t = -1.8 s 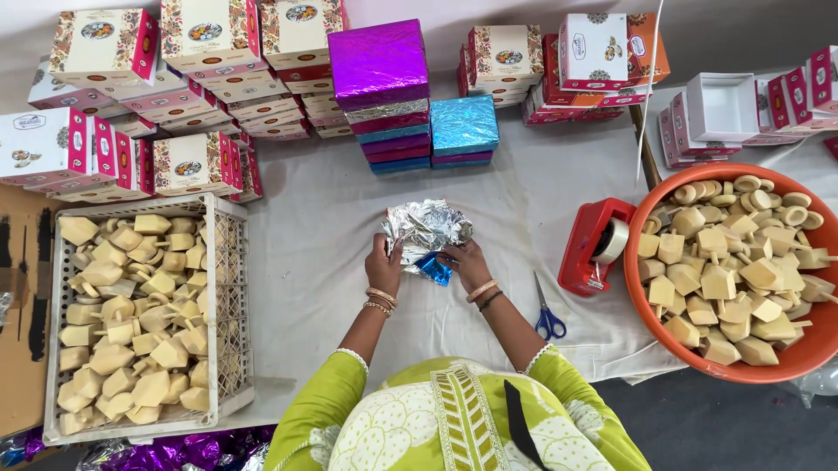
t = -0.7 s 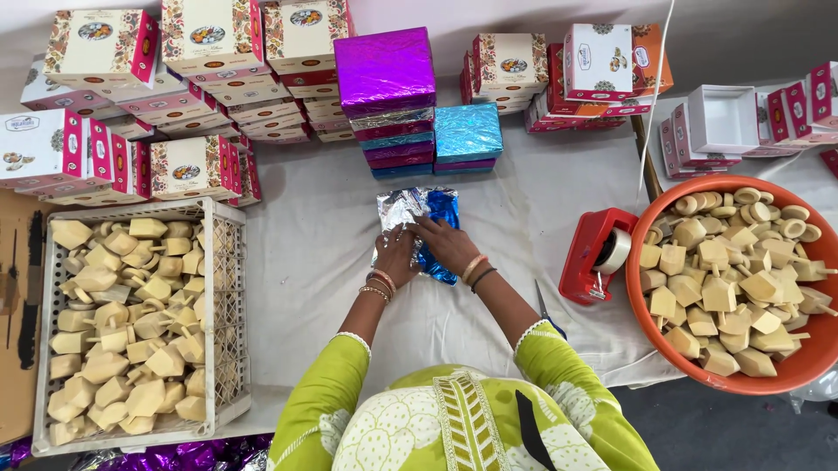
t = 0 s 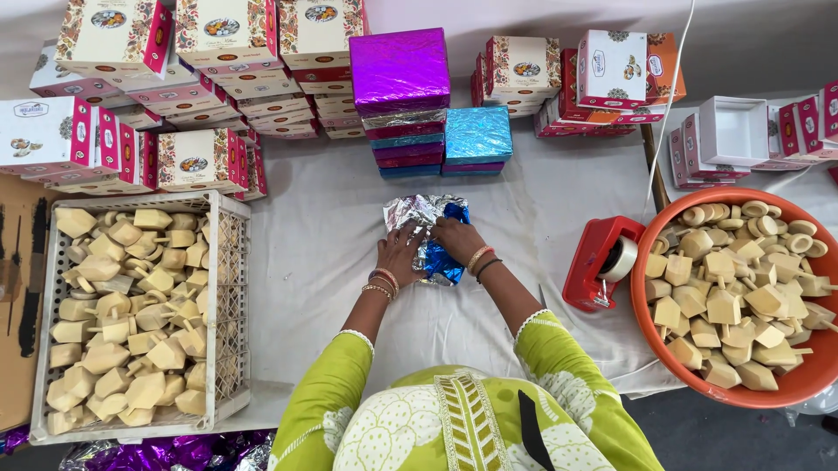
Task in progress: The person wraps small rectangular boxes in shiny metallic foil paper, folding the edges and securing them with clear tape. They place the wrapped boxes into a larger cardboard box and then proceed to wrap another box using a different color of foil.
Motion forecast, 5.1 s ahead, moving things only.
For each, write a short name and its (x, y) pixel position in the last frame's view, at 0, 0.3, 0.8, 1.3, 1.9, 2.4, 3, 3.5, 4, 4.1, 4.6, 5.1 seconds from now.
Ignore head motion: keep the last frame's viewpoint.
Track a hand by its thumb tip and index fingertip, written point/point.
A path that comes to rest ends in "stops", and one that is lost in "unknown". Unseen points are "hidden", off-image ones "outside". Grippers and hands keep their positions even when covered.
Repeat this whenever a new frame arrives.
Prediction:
blue and silver foil sheet: (427, 238) (429, 240) (437, 260) (416, 261) (412, 267) (412, 267) (404, 271) (405, 275) (407, 265) (407, 265) (416, 265) (420, 260)
small cream floral box: (424, 230) (424, 230) (424, 230) (424, 230) (424, 230) (424, 230) (422, 231) (425, 228) (456, 208) (437, 225) (402, 233) (428, 260)
left hand: (423, 278)/(423, 233) (423, 278)/(425, 229) (411, 277)/(400, 256) (444, 280)/(452, 242) (438, 287)/(443, 250) (442, 280)/(440, 246) (457, 294)/(459, 249) (453, 293)/(457, 251) (450, 288)/(436, 258) (447, 289)/(433, 264) (469, 314)/(477, 291) (471, 344)/(484, 314)
right hand: (435, 240)/(433, 237) (445, 246)/(442, 244) (500, 265)/(498, 260) (489, 257)/(489, 260) (478, 236)/(479, 224) (486, 236)/(485, 226) (437, 220)/(442, 208) (435, 225)/(440, 213) (472, 212)/(487, 192) (450, 225)/(462, 201) (406, 246)/(406, 220) (414, 295)/(406, 282)

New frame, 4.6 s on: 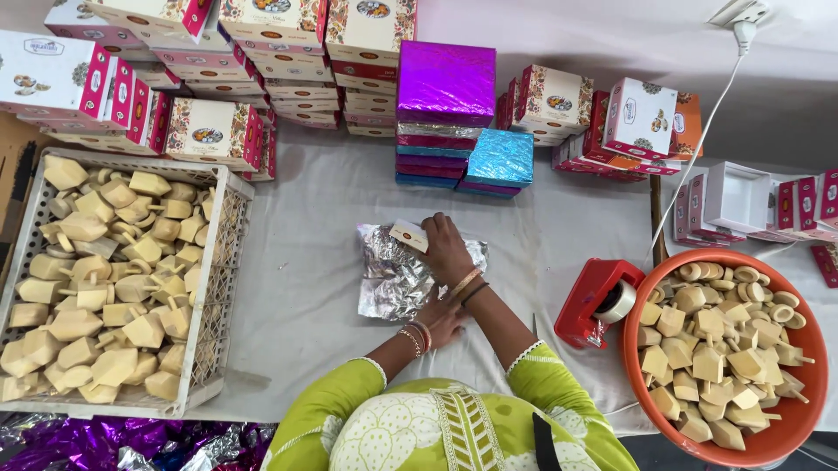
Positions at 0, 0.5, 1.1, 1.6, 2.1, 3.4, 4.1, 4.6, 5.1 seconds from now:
small cream floral box: (416, 241) (434, 270) (431, 275) (428, 274) (434, 269) (435, 268) (426, 265) stops
left hand: (463, 329)/(473, 308) (460, 360)/(476, 331) (386, 268)/(384, 256) (363, 277)/(377, 254) (361, 281)/(367, 250) (426, 292)/(430, 258) (416, 290)/(422, 257) (419, 279)/(419, 255) (411, 273)/(414, 255)
right hand: (416, 254)/(421, 228) (413, 303)/(408, 289) (437, 282)/(462, 263) (416, 315)/(424, 270) (418, 302)/(440, 270) (475, 294)/(480, 294) (424, 297)/(428, 294) (418, 308)/(415, 302) (414, 315)/(408, 307)

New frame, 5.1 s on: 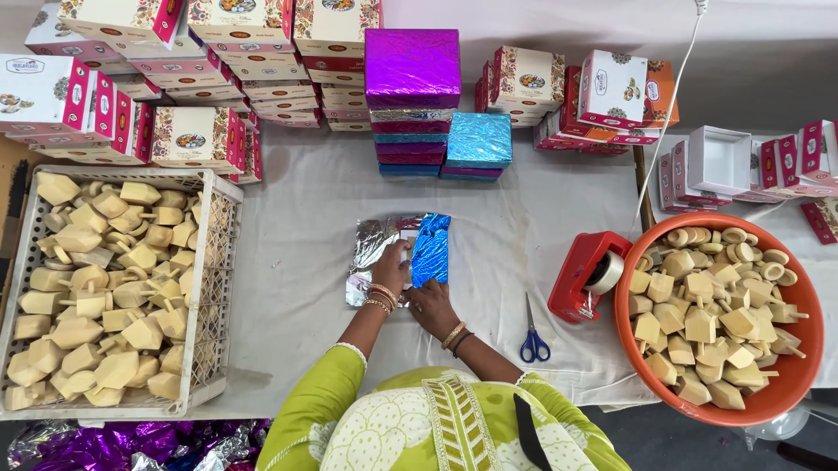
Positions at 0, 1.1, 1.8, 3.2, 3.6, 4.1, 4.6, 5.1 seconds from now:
left hand: (406, 263)/(407, 245) (419, 270)/(420, 234) (421, 272)/(414, 231) (409, 258)/(404, 249) (411, 260)/(404, 250) (416, 269)/(423, 240) stops
right hand: (411, 305)/(404, 297) (441, 215)/(443, 211) (431, 240)/(433, 235) (424, 260)/(427, 240) (419, 281)/(424, 241) (441, 295)/(458, 279) (456, 297)/(456, 284) (445, 293)/(449, 284)

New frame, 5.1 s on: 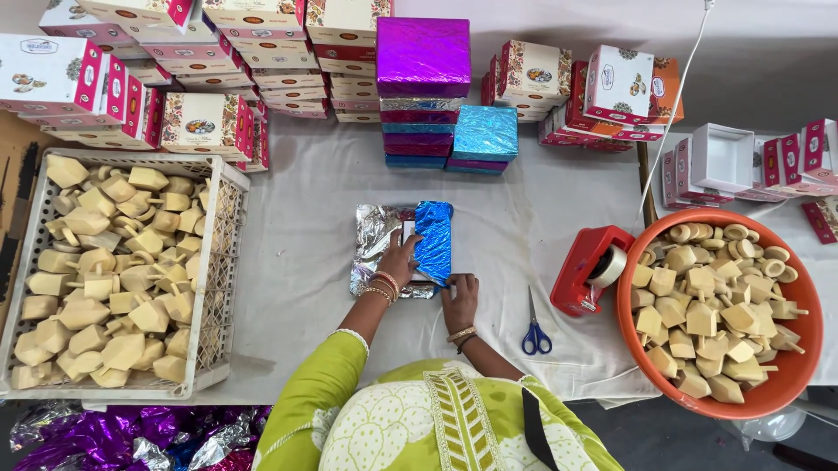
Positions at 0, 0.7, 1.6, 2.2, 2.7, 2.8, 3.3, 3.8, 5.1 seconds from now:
blue and silver foil sheet: (403, 249) (404, 251) (404, 251) (404, 250) (405, 251) (406, 250) (405, 252) (407, 252) (426, 252)
left hand: (415, 265)/(421, 237) (415, 266)/(422, 238) (417, 266)/(422, 238) (416, 266)/(422, 238) (416, 266)/(423, 238) (416, 266)/(422, 238) (417, 267)/(421, 238) (373, 249)/(348, 228) (433, 250)/(429, 232)
right hand: (445, 289)/(449, 280) (463, 288)/(460, 276) (438, 297)/(435, 290) (454, 302)/(453, 299) (449, 296)/(448, 289) (451, 297)/(450, 292) (454, 253)/(451, 245) (423, 279)/(422, 229) (431, 264)/(433, 221)

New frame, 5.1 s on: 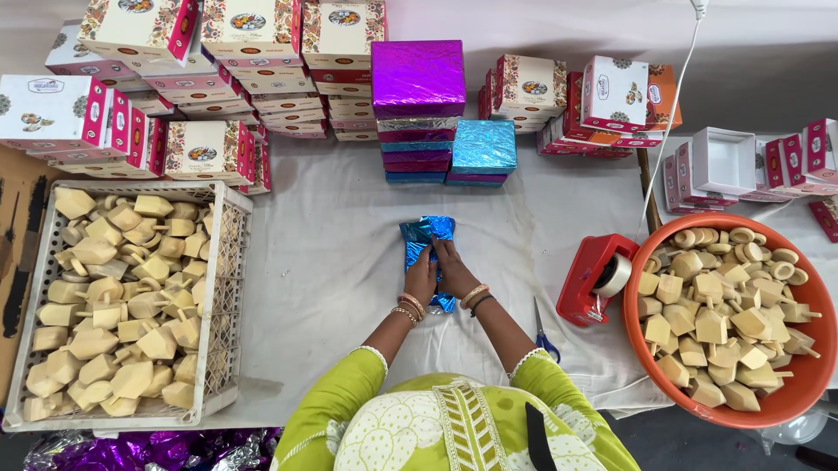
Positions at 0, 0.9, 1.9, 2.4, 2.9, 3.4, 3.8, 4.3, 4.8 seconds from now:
left hand: (435, 261)/(430, 243) (438, 280)/(431, 242) (425, 279)/(428, 253) (417, 287)/(413, 279) (429, 301)/(438, 285) (434, 325)/(446, 312) (387, 239)/(390, 217) (413, 218)/(416, 217) (410, 277)/(422, 260)
right hand: (433, 275)/(433, 232) (439, 256)/(437, 245) (439, 262)/(434, 250) (439, 261)/(433, 249) (432, 264)/(433, 251) (432, 270)/(433, 250) stops

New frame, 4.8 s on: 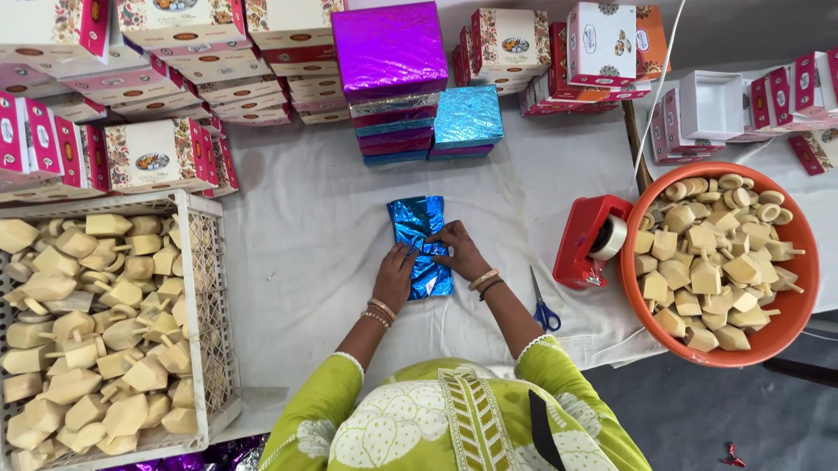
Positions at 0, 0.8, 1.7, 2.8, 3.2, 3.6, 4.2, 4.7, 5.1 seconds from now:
left hand: (405, 268)/(416, 249) (413, 262)/(424, 246) (413, 275)/(428, 251) (416, 275)/(433, 254) stops
right hand: (433, 262)/(427, 239) (429, 252)/(434, 247) (432, 238)/(435, 227) (432, 236)/(436, 233) (428, 238)/(433, 237) (431, 239)/(435, 232) (432, 248)/(443, 234) (434, 249)/(439, 238) (439, 251)/(442, 240)

